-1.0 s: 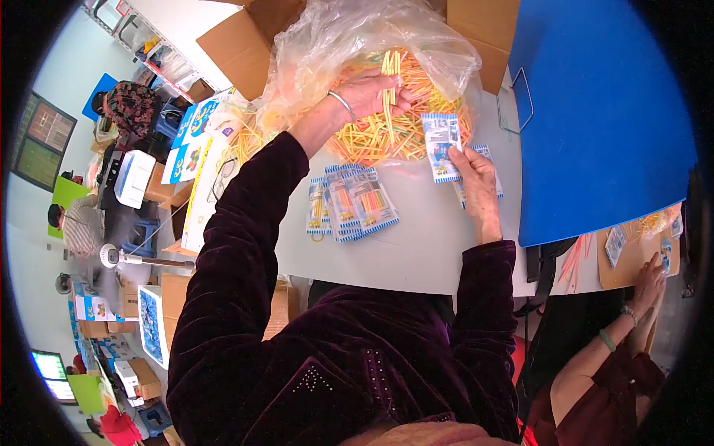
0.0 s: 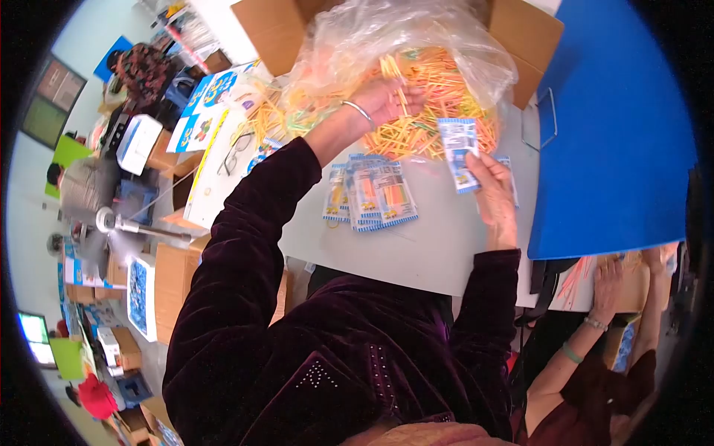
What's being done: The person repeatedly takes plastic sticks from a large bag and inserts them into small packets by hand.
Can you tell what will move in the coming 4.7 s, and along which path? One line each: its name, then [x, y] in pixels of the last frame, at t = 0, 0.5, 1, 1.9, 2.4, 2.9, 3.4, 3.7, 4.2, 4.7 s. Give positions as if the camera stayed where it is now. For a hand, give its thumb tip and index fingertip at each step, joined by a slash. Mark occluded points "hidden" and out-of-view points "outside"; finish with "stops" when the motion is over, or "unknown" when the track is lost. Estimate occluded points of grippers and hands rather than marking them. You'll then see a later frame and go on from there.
blue and white plastic packet: [461, 154] [276, 110] [424, 80] [443, 136] [435, 167] [437, 173] [436, 173] [438, 168] [444, 160] [481, 150]
bunch of yellow plastic sticks: [397, 86] [394, 106] [391, 130] [391, 106] [412, 84] [426, 111] [428, 124] [435, 154] [445, 161] [481, 154]
left hand: [401, 77]/[408, 83] [373, 120]/[383, 121] [395, 126]/[403, 134] [408, 96]/[416, 109] [424, 74]/[438, 90] [441, 108]/[459, 131] [443, 128]/[456, 141] [440, 135]/[450, 120] [451, 144]/[462, 125] [448, 100]/[444, 97]
right hand: [470, 157]/[460, 156] [285, 104]/[294, 105] [431, 84]/[426, 78] [452, 140]/[447, 136] [445, 168]/[437, 166] [446, 174]/[438, 168] [446, 174]/[438, 167] [449, 170]/[440, 165] [443, 167]/[435, 162] [479, 155]/[474, 151]

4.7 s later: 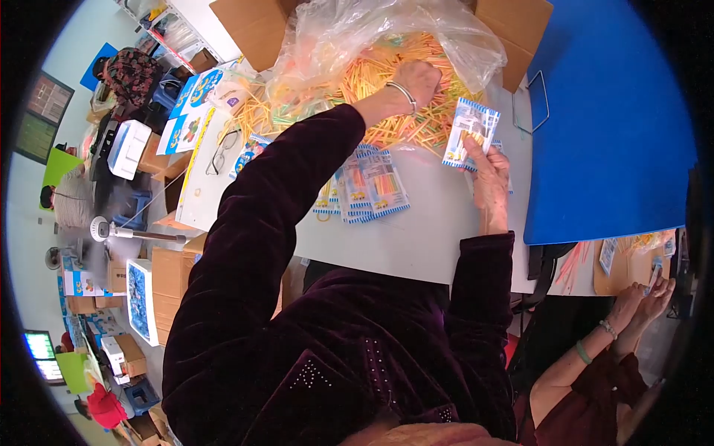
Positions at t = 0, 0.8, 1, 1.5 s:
blue and white plastic packet: [471, 135] [447, 141] [440, 146] [436, 151]
bunch of yellow plastic sticks: [471, 139] [448, 144] [442, 148] [439, 153]
few pink plastic sticks: hidden [415, 68] [430, 80] [440, 130]
left hand: [435, 85]/[431, 82] [423, 70]/[422, 56] [437, 80]/[439, 59] [444, 107]/[447, 104]
right hand: [469, 140]/[463, 136] [447, 148]/[440, 148] [440, 153]/[433, 152] [434, 160]/[427, 154]

